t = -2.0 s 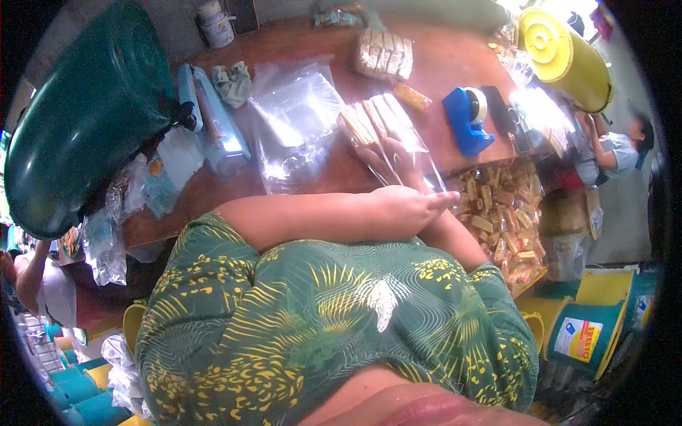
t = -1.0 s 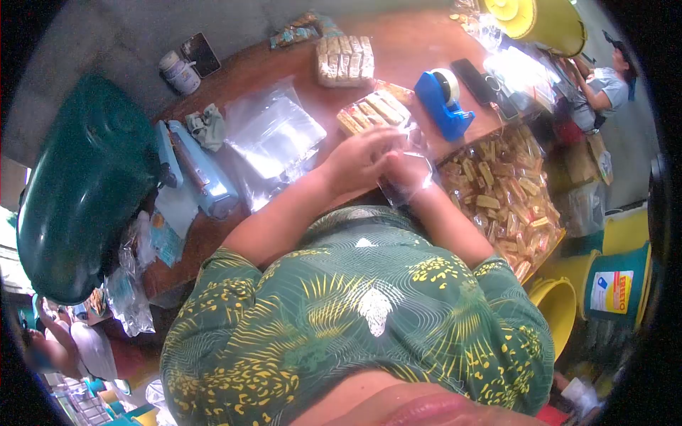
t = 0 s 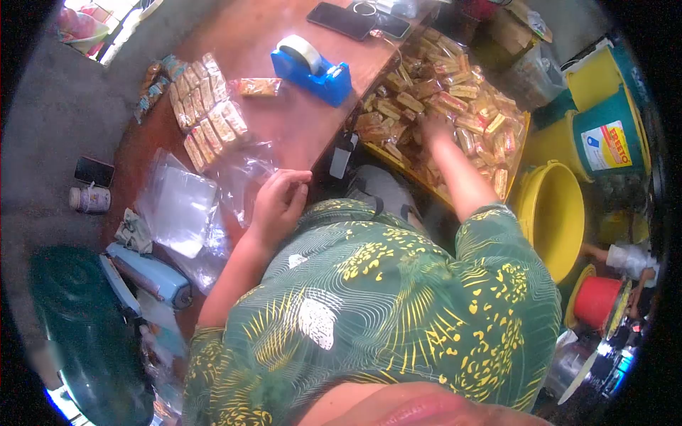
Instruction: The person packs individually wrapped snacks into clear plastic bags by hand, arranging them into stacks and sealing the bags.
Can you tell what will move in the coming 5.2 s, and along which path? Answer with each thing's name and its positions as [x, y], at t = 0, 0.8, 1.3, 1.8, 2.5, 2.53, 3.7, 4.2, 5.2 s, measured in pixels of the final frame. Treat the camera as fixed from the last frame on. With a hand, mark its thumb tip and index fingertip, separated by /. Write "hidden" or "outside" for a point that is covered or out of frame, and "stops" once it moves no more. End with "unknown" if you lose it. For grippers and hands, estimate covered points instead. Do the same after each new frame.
stack of wrapped snacks: hidden hidden hidden [397, 110] [279, 154] [276, 158] [282, 154] stops
left hand: [306, 187]/[309, 178] [307, 186]/[310, 178] [303, 183]/[307, 180] [298, 178]/[298, 166] [276, 181]/[263, 166] [277, 181]/[262, 163] [290, 171]/[267, 142] stops
right hand: [428, 130]/[423, 118] [422, 117]/[420, 114] [400, 105]/[396, 98] [391, 122]/[391, 110] [284, 145]/[292, 127] [283, 142]/[289, 129] [450, 104]/[451, 90] [429, 128]/[426, 123] [449, 104]/[450, 109]

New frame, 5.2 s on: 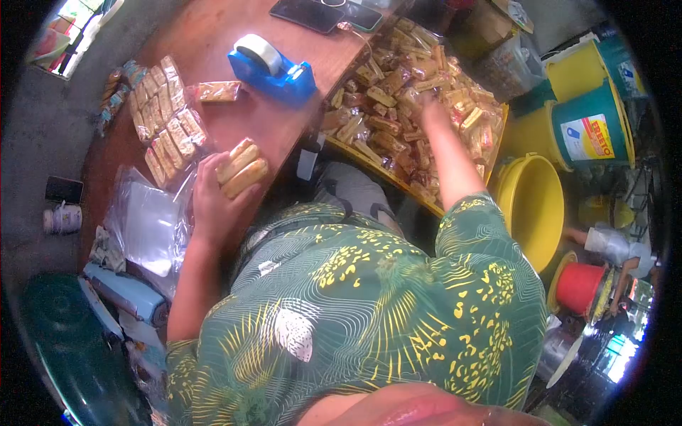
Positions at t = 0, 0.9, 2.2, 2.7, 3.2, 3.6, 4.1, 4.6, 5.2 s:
stack of wrapped snacks: [241, 168] [150, 306] [149, 316] [152, 337] [163, 307] [146, 335] [263, 240] [200, 228] [126, 313]
left hand: [253, 186]/[225, 156] [248, 192]/[218, 162] [247, 189]/[215, 159] [247, 203]/[220, 169] [251, 209]/[232, 176] [254, 209]/[229, 164] [258, 196]/[233, 152] [240, 194]/[210, 154] [243, 205]/[214, 165]
right hand: [419, 97]/[420, 101] [404, 122]/[412, 108] [397, 103]/[405, 90] [244, 131]/[248, 104] [259, 156]/[257, 138] [233, 182]/[226, 149] [277, 139]/[280, 117] [431, 97]/[432, 87] [358, 129]/[367, 97]

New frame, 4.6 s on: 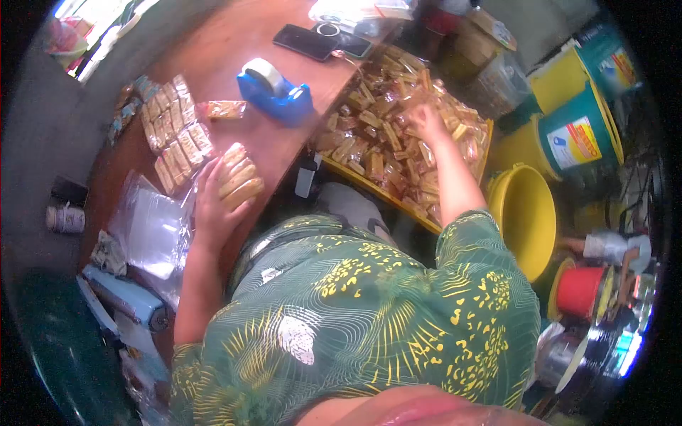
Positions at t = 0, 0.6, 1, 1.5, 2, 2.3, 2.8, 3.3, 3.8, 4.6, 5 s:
clear plastic bag with snacks: [189, 166] [189, 166] [189, 166] [189, 166] [189, 166] [189, 166] [189, 174] [177, 177] [168, 186] stops
stack of wrapped snacks: [238, 177] [136, 268] [155, 266] [136, 275] [143, 287] [171, 260] [175, 355] [143, 335] [143, 335] [159, 324] [154, 326]
left hand: [248, 201]/[222, 161] [251, 212]/[226, 171] [254, 224]/[225, 167] [252, 211]/[212, 155] [249, 208]/[243, 182] [204, 241]/[202, 228] [218, 217]/[211, 194] [186, 198]/[179, 183] [169, 276]/[153, 262] [229, 263]/[212, 248] [225, 248]/[212, 238]
right hand: [416, 116]/[416, 108] [358, 136]/[364, 108] [245, 153]/[242, 135] [256, 214]/[228, 161] [253, 205]/[226, 160] [260, 195]/[255, 143] [228, 232]/[224, 217] [205, 183]/[203, 175] [245, 207]/[230, 192] [228, 224]/[220, 217] [218, 206]/[203, 201]

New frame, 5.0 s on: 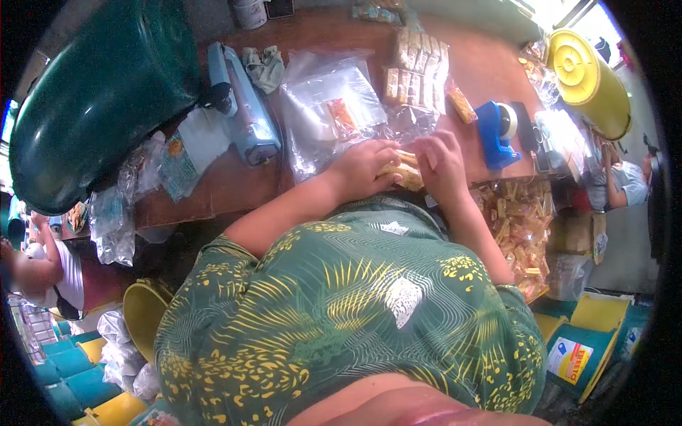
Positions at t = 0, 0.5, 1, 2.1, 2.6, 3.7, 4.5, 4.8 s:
stack of wrapped snacks: [405, 170] [400, 174] [419, 167] [492, 177] [526, 196] [505, 181] [507, 179] [511, 175]
left hand: [395, 178]/[395, 162] [389, 181]/[390, 155] [399, 199]/[395, 135] [405, 175]/[416, 128] [419, 184]/[444, 144] [412, 182]/[426, 131] stops
right hand: [424, 152]/[420, 138] [369, 112]/[369, 98] [407, 188]/[416, 181] [488, 211]/[491, 208] [479, 214]/[487, 211] [512, 191]/[514, 184] [501, 189]/[502, 184] [484, 221]/[487, 214]

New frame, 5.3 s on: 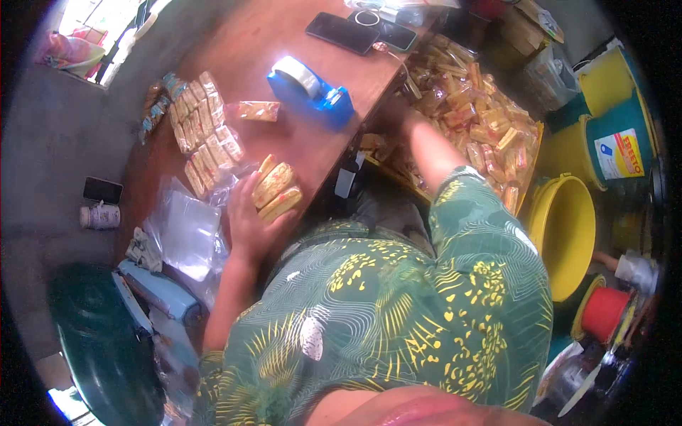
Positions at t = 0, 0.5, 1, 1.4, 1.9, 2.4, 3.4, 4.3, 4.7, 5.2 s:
clear plastic bag with snacks: [218, 168] [218, 168] [218, 168] [218, 168] [218, 168] [228, 174] [247, 169] [254, 172] [242, 162] [218, 173]
stack of wrapped snacks: [276, 190] [277, 186] [300, 194] [290, 174] [285, 181] [312, 162] [280, 175] [265, 185] [250, 173] [218, 191]
single wrapped snack with red print: [256, 111] [256, 111] [256, 111] [256, 111] [256, 111] [256, 111] [256, 111] [256, 111] [256, 111] [244, 120]
left hand: [289, 213]/[255, 173] [291, 213]/[255, 174] [292, 234]/[264, 187] [293, 228]/[236, 174] [272, 211]/[247, 171] [241, 214]/[207, 203] [271, 232]/[261, 233] [280, 242]/[281, 229] [269, 233]/[271, 199] [207, 232]/[194, 211]
right hand: [370, 105]/[370, 98] [406, 141]/[412, 129] [318, 169]/[331, 136] [255, 153]/[247, 154] [278, 233]/[241, 189] [297, 211]/[291, 163] [262, 224]/[265, 182] [293, 227]/[300, 222] [271, 218]/[265, 210] [247, 132]/[245, 111]

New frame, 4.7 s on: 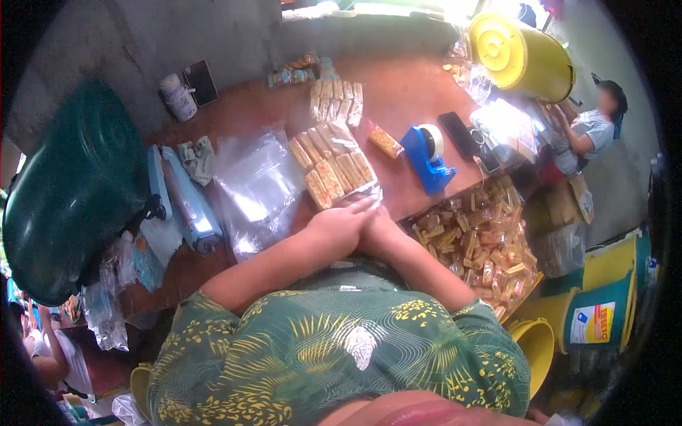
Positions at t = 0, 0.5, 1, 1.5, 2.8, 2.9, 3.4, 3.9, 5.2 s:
clear plastic bag with snacks: [336, 165] [321, 157] [320, 157] [320, 157] [320, 157] [320, 157] [320, 157] [320, 157] [361, 148]
stack of wrapped snacks: [341, 178] [322, 170] [322, 169] [322, 169] [322, 169] [322, 169] [322, 169] [322, 169] [358, 136]
single wrapped snack with red print: [385, 141] [374, 139] [380, 200] [364, 208] [382, 243] [405, 244] hidden hidden hidden
left hand: [355, 227]/[374, 205] [319, 188]/[328, 166] [375, 203]/[380, 174] [360, 214]/[364, 184] [377, 252]/[384, 218] [370, 252]/[380, 218] [286, 289]/[286, 288] [294, 263]/[293, 259] [316, 108]/[295, 96]
right hand: [346, 221]/[343, 211] [372, 149]/[379, 134] [402, 196]/[405, 181] [455, 165]/[446, 163] [383, 264]/[388, 244] [410, 264]/[416, 246] [408, 285]/[411, 292] [418, 266]/[417, 267] [409, 109]/[413, 102]

